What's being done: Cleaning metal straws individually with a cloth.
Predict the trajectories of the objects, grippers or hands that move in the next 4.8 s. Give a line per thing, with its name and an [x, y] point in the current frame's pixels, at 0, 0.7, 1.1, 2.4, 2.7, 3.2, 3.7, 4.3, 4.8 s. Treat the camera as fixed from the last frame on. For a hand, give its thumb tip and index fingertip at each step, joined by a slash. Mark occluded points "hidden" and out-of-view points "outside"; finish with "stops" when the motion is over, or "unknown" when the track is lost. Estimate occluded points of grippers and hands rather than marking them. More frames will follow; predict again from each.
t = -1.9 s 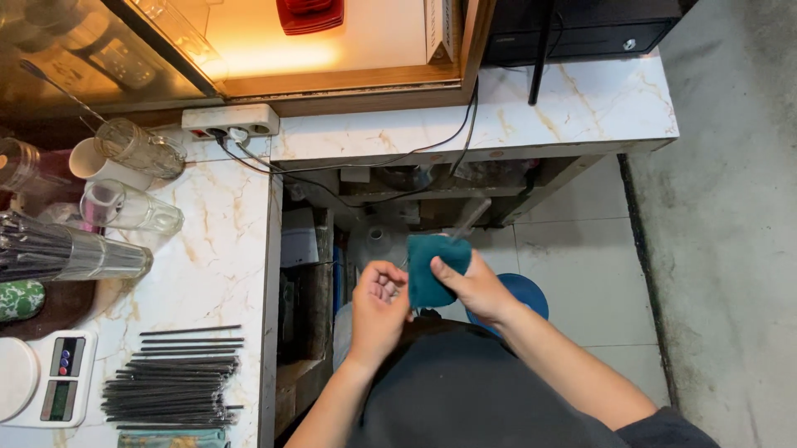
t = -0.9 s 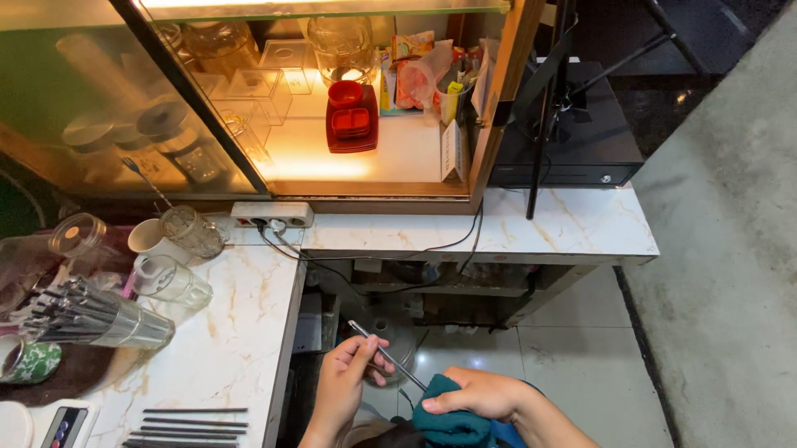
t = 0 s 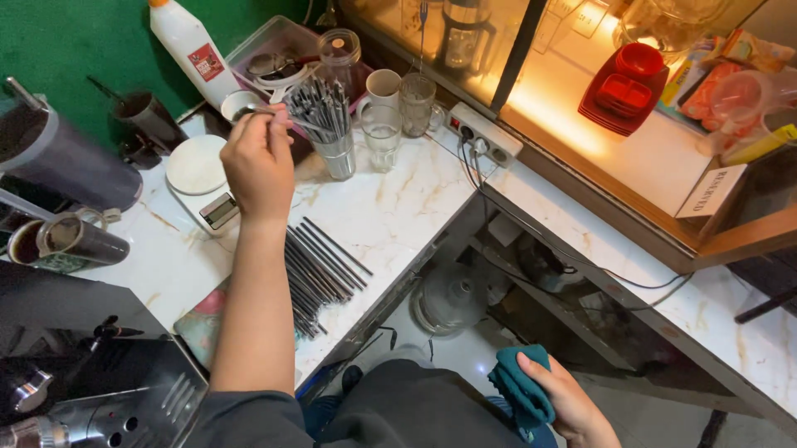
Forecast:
teal cloth: [522, 387] [483, 352] [494, 348] [484, 326] [485, 318] [569, 311] [521, 301] [462, 334] [493, 354]
metal straw: hidden hidden hidden [533, 331] [528, 322] [510, 301] [547, 310] [479, 321] [496, 262]
left hand: [276, 108]/[277, 110] [324, 124]/[318, 98] [332, 214]/[337, 214] [468, 323]/[478, 317] [465, 310]/[469, 310] [476, 297]/[484, 295] [481, 299]/[489, 300] [485, 277]/[488, 286] [491, 220]/[494, 236]
right hand: [522, 345]/[508, 355] [487, 318]/[475, 329] [512, 324]/[492, 325] [495, 312]/[480, 309] [505, 305]/[477, 310] [612, 298]/[567, 282] [554, 306]/[525, 276] [465, 307]/[465, 328] [489, 324]/[492, 347]

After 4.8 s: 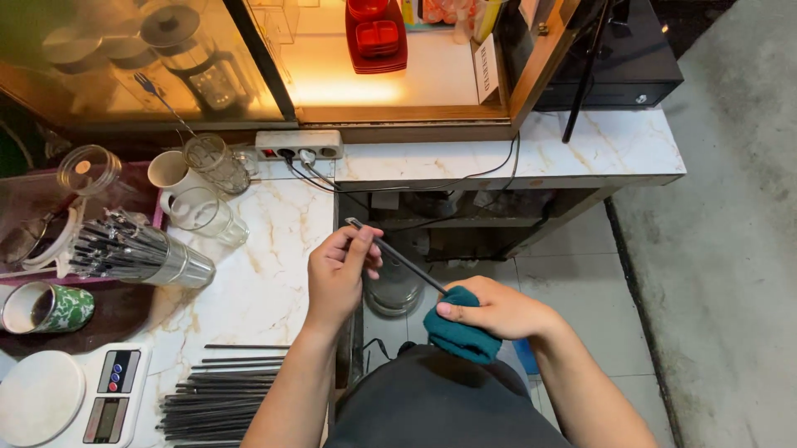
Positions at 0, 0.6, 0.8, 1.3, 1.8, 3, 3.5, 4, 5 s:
teal cloth: [461, 329] [426, 307] [431, 312] [475, 284] [506, 279] [443, 315] [451, 304] [448, 308] [492, 277]
metal straw: [401, 259] [462, 269] [464, 276] [429, 289] [82, 340] hidden hidden hidden hidden
metal straw: [252, 346] [252, 346] [252, 346] [252, 346] [252, 346] [252, 346] [270, 298] [476, 280] [451, 257]
left hand: [369, 232]/[381, 241] [413, 295]/[413, 291] [420, 311]/[418, 307] [402, 307]/[401, 299] [59, 394]/[46, 388] [204, 352]/[219, 350] [253, 330]/[250, 325] [436, 305]/[438, 297] [414, 293]/[424, 295]
right hand: [439, 312]/[455, 322] [438, 286]/[412, 284] [429, 289]/[413, 298] [488, 249]/[463, 265] [518, 248]/[493, 259] [448, 282]/[434, 297] [475, 275]/[446, 285] [461, 296]/[444, 297] [526, 264]/[490, 263]

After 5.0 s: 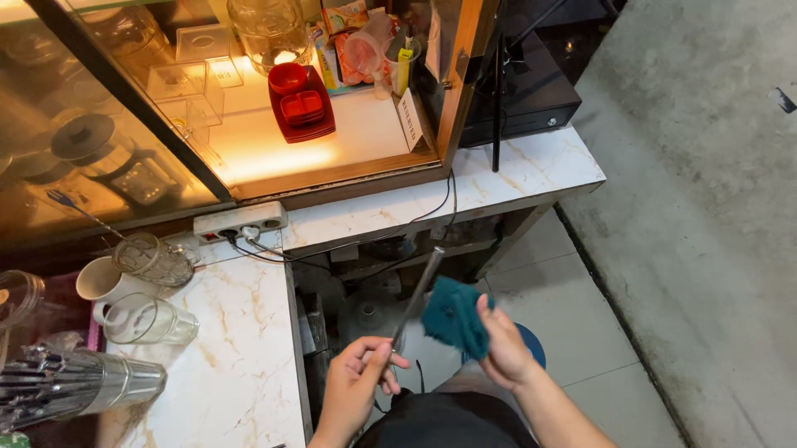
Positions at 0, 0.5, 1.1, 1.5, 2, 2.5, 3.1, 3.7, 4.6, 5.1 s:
teal cloth: [456, 316] [450, 373] [430, 408] [447, 335] [430, 352] [479, 303] [427, 349] [411, 407] [417, 348] [422, 345]
metal straw: [415, 302] [437, 345] [364, 363] [343, 306] [447, 337] [423, 348] [437, 334] [404, 384] [384, 323] [437, 334]
left hand: [383, 349]/[394, 348] [389, 351]/[401, 347] [326, 340]/[345, 352] [316, 347]/[317, 335] [415, 375]/[412, 373] [401, 369]/[401, 370] [415, 374]/[424, 380] [373, 355]/[390, 360] [348, 353]/[352, 345] [403, 378]/[399, 369]
right hand: [485, 298]/[452, 301] [446, 345]/[436, 358] [410, 396]/[418, 402] [470, 313]/[428, 315] [429, 348]/[412, 331] [486, 296]/[465, 282] [430, 344]/[409, 323] [404, 397]/[393, 402] [435, 355]/[417, 339] [422, 351]/[408, 334]

